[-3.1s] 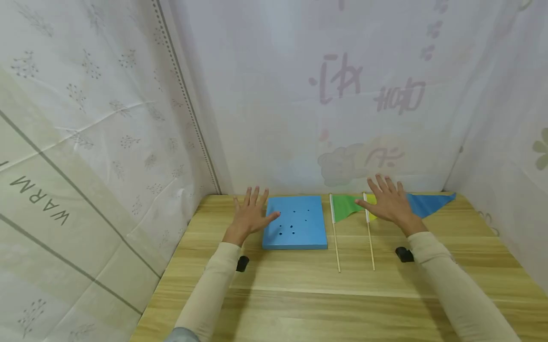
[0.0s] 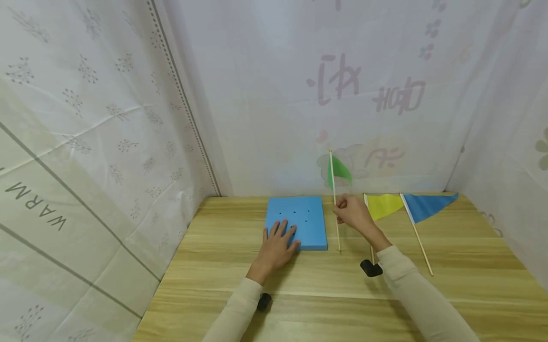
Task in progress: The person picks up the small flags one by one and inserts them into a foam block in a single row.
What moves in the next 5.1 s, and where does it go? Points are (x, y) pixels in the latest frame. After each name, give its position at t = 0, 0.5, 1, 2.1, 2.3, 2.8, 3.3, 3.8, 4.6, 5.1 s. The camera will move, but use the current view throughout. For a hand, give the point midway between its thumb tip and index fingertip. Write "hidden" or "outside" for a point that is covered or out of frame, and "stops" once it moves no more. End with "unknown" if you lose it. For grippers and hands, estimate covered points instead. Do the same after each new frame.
green flag on a stick: (336, 173) (327, 163) (315, 154) (297, 149) (295, 149) (285, 151) (279, 158) (280, 159) (275, 162) (274, 175)
right hand: (329, 209) (322, 199) (310, 192) (289, 185) (285, 185) (275, 186) (269, 189) (269, 190) (266, 194) (284, 197)

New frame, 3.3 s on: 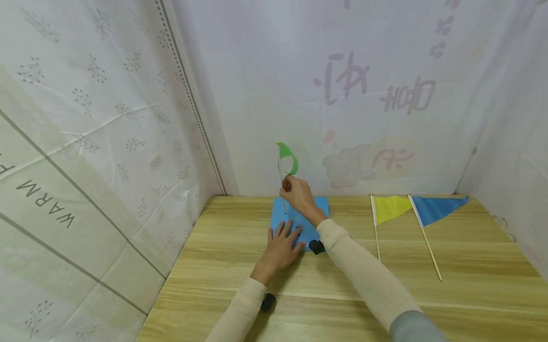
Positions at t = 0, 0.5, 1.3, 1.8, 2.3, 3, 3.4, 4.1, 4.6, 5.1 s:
green flag on a stick: (285, 158) (286, 159) (281, 162) (281, 177) stops
yellow flag on a stick: (383, 212) (383, 212) (383, 212) (383, 212) (383, 212) (383, 212) (383, 216) (385, 216) (384, 209) (386, 191)
right hand: (275, 190) (275, 191) (272, 194) (290, 197) (346, 214) (371, 241) (374, 246) (375, 246) (374, 239) (375, 227)

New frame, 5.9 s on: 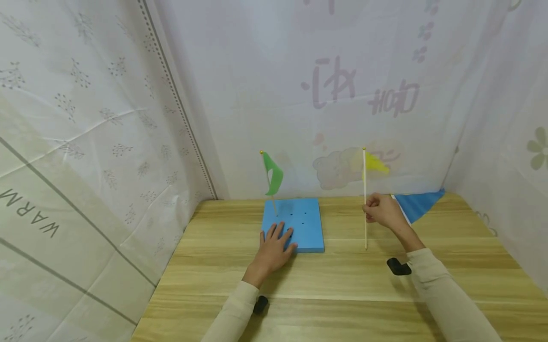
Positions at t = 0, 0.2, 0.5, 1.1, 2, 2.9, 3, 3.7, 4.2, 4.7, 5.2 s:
yellow flag on a stick: (370, 166) (367, 162) (362, 157) (351, 149) (330, 143) (308, 149) (307, 149) (296, 155) (293, 159) stops
right hand: (359, 208) (356, 204) (350, 200) (339, 192) (317, 186) (297, 182) (294, 182) (283, 187) (282, 193) stops

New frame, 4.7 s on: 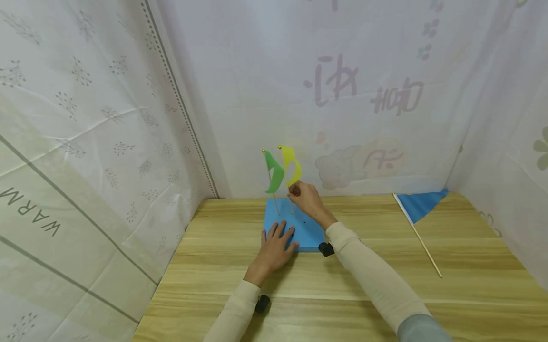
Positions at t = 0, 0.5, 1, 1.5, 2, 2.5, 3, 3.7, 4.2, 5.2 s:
blue flag on a stick: (414, 210) (414, 210) (414, 210) (414, 210) (414, 210) (414, 210) (414, 210) (421, 212) (420, 207) (404, 168)
right hand: (282, 194) (285, 193) (313, 189) (365, 190) (397, 198) (412, 215) (414, 235) (418, 237) (416, 232) (396, 208)

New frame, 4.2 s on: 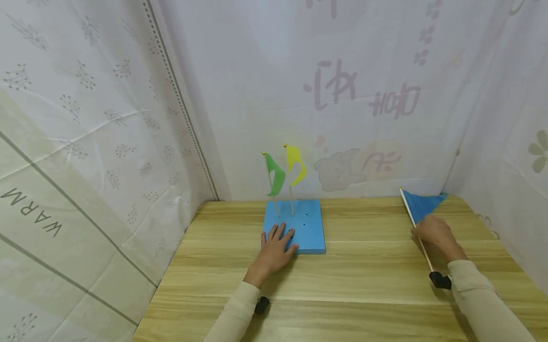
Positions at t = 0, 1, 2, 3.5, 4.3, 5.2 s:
blue flag on a stick: (418, 208) (401, 170) (387, 152) (338, 155) (316, 158) hidden
right hand: (415, 235) (395, 210) (373, 193) (326, 184) (303, 186) unknown

